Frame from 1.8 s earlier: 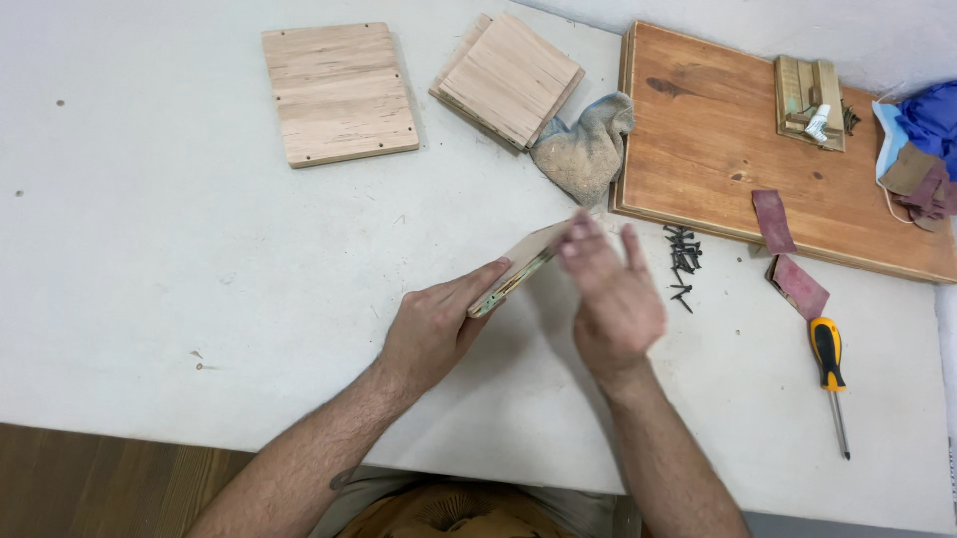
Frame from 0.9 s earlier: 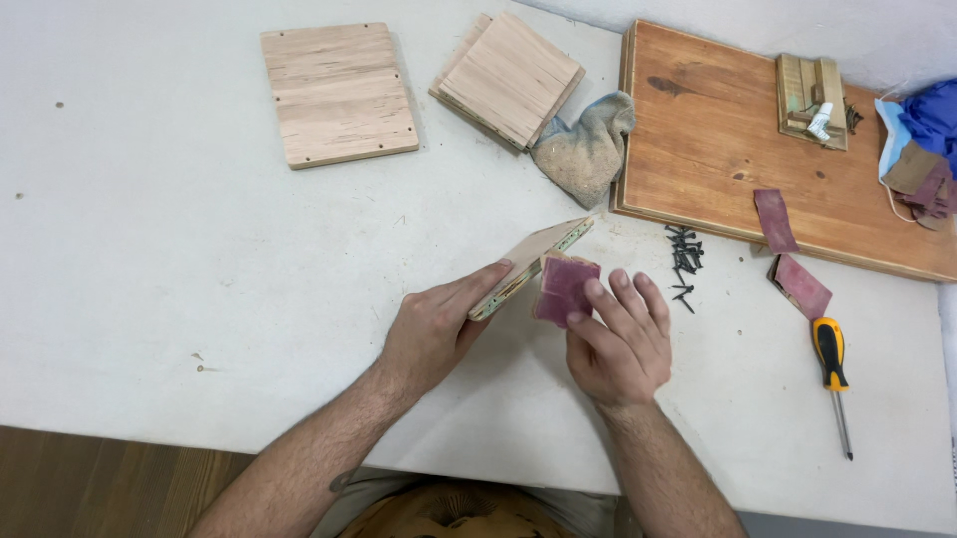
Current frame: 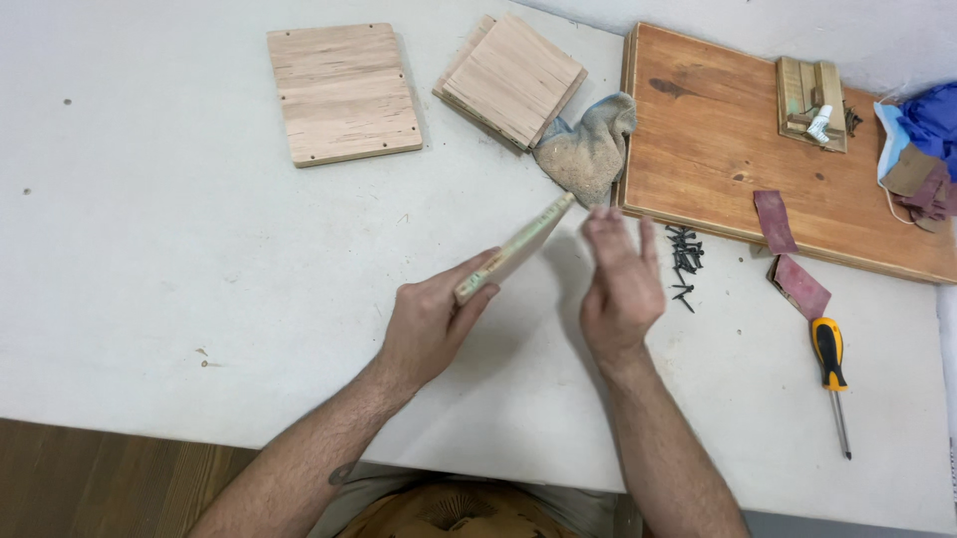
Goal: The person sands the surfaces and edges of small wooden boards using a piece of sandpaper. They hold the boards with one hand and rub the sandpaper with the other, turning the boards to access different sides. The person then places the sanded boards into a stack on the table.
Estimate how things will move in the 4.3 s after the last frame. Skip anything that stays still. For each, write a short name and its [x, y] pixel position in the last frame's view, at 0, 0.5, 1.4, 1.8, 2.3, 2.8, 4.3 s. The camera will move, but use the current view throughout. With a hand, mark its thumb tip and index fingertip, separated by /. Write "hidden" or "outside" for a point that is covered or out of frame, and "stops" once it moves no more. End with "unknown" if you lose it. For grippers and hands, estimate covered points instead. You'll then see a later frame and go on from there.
small square plywood board with drilled holes: [517, 250] [487, 266] [487, 271] [488, 270] [491, 270] [490, 270] [502, 274]
folded piece of maroon sandpaper: [598, 227] [502, 314] [547, 263] [555, 259] [509, 298] [485, 324] [488, 295]
left hand: [497, 288]/[495, 258] [449, 271]/[432, 234] [442, 275]/[438, 240] [435, 270]/[441, 242] [436, 269]/[442, 241] [436, 272]/[442, 244] [429, 276]/[452, 258]
right hand: [598, 245]/[584, 222] [506, 346]/[489, 336] [550, 290]/[534, 277] [556, 279]/[541, 263] [507, 320]/[494, 308] [493, 349]/[476, 341] [492, 321]/[477, 310]

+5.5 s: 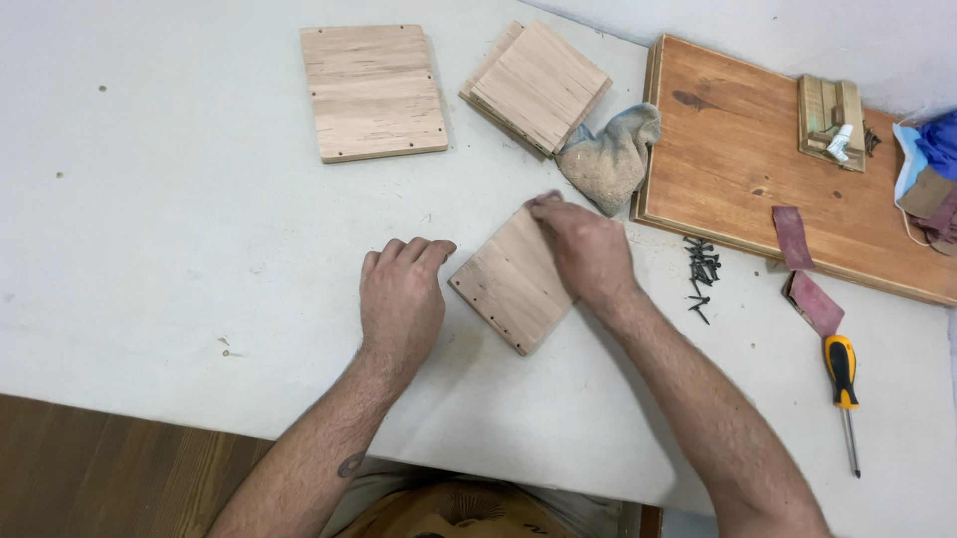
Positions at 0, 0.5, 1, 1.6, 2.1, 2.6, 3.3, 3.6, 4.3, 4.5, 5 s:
small square plywood board with drilled holes: [520, 281] [515, 290] [534, 292] [541, 290] [536, 245] [531, 271] stops
folded piece of maroon sandpaper: [544, 205] [502, 262] [530, 333] [554, 332] [680, 282] [528, 319] [548, 310] [588, 286] [591, 275] [526, 335] [583, 289]
left hand: [423, 265]/[449, 248] [431, 267]/[455, 252] [475, 297]/[495, 266] [517, 334]/[524, 285] [490, 269]/[496, 225] [481, 276]/[481, 233] [480, 276]/[481, 234] [481, 277]/[481, 234] [480, 278]/[480, 235] [481, 279]/[481, 236] [482, 282]/[473, 242]
right hand: [542, 220]/[528, 212] [504, 288]/[492, 278] [540, 363]/[521, 353] [556, 367]/[540, 355] [702, 288]/[707, 272] [530, 347]/[513, 340] [543, 335]/[526, 326] [581, 309]/[567, 296] [586, 297]/[573, 285] [531, 364]/[516, 357] [586, 313]/[569, 303]

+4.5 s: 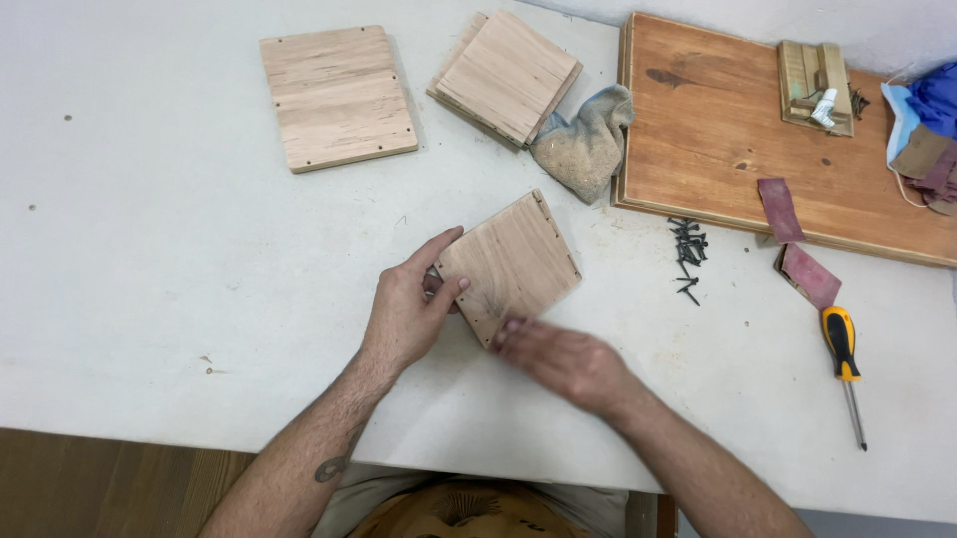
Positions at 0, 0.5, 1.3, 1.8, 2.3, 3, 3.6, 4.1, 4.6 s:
folded piece of maroon sandpaper: [508, 332] [564, 282] [531, 284] [495, 327] [557, 242] [525, 242] [485, 278] [507, 237] [561, 201]
left hand: [458, 280]/[456, 236] [459, 282]/[449, 242] [463, 281]/[454, 239] [466, 285]/[453, 246] [462, 283]/[453, 249] [457, 264]/[474, 241] [459, 267]/[472, 240] [482, 291]/[465, 233] [484, 288]/[478, 233]
right hand: [516, 361]/[500, 355] [569, 306]/[551, 296] [527, 309]/[512, 299] [498, 363]/[485, 354] [561, 265]/[544, 254] [512, 267]/[504, 260] [482, 308]/[466, 304] [503, 259]/[486, 251] [554, 223]/[543, 210]

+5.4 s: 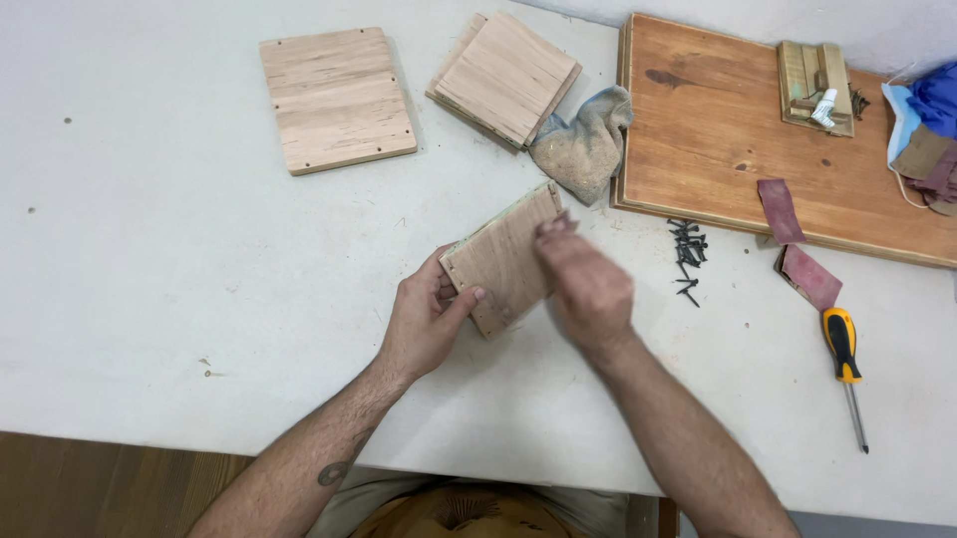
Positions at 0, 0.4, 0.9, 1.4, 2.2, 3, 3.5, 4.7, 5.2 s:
small square plywood board with drilled holes: [508, 260] [510, 261] [503, 257] [481, 237] [513, 261] [514, 267] [517, 258] [517, 257] [508, 259]
folded piece of maroon sandpaper: [555, 229] [555, 222] [509, 279] [545, 229] [526, 245] [549, 205] [480, 260] [470, 264] [542, 236]
left hand: [482, 291]/[474, 241] [483, 294]/[475, 245] [468, 280]/[466, 237] [447, 265]/[442, 226] [487, 299]/[480, 252] [486, 305]/[484, 264] [482, 303]/[484, 264] [480, 302]/[478, 254] [463, 273]/[470, 238]
right hand: [537, 249]/[528, 242] [539, 242]/[534, 235] [504, 303]/[491, 297] [539, 256]/[530, 245] [522, 257]/[514, 252] [538, 231]/[530, 212] [478, 299]/[455, 287] [466, 302]/[445, 293] [537, 259]/[520, 245]

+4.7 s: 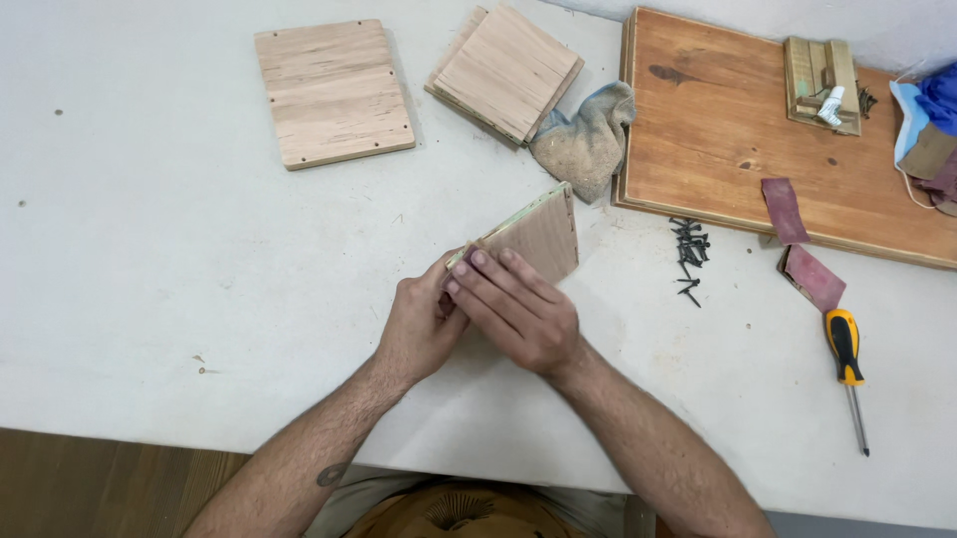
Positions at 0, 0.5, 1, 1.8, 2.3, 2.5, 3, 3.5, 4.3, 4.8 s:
folded piece of maroon sandpaper: [468, 260] [542, 232] [556, 246] [555, 266] [488, 322] [560, 249] [505, 282] [483, 291] [512, 245] [555, 188]
left hand: [478, 298]/[477, 249] [461, 269]/[469, 233] [448, 254]/[464, 230] [439, 250]/[457, 234] [443, 251]/[459, 234] [440, 253]/[457, 236] [448, 254]/[463, 235] [454, 258]/[469, 231] [480, 299]/[474, 231] [481, 298]/[475, 227]
right hand: [463, 300]/[442, 290] [537, 255]/[520, 241] [557, 272]/[542, 255] [545, 293]/[537, 280] [488, 354]/[474, 344] [568, 268]/[551, 257] [511, 310]/[496, 299] [488, 321]/[471, 310] [508, 270]/[491, 258] [560, 210]/[541, 192]

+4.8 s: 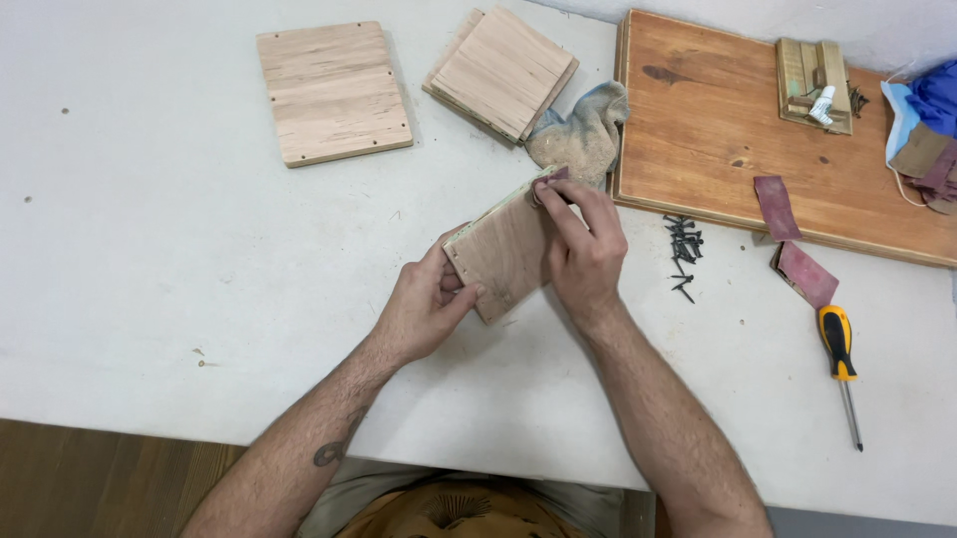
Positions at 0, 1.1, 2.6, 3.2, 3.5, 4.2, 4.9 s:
folded piece of maroon sandpaper: [550, 184] [524, 204] [480, 257] [566, 210] [571, 222] [493, 273] [474, 305]
left hand: [478, 293]/[473, 223] [479, 299]/[479, 230] [488, 295]/[488, 225] [482, 294]/[483, 230] [481, 294]/[486, 233] [468, 271]/[469, 221] [459, 272]/[461, 228]
right hand: [555, 205]/[537, 187] [519, 228]/[506, 221] [471, 285]/[455, 277] [558, 232]/[546, 217] [567, 242]/[555, 231] [497, 301]/[487, 292] [468, 334]/[461, 332]

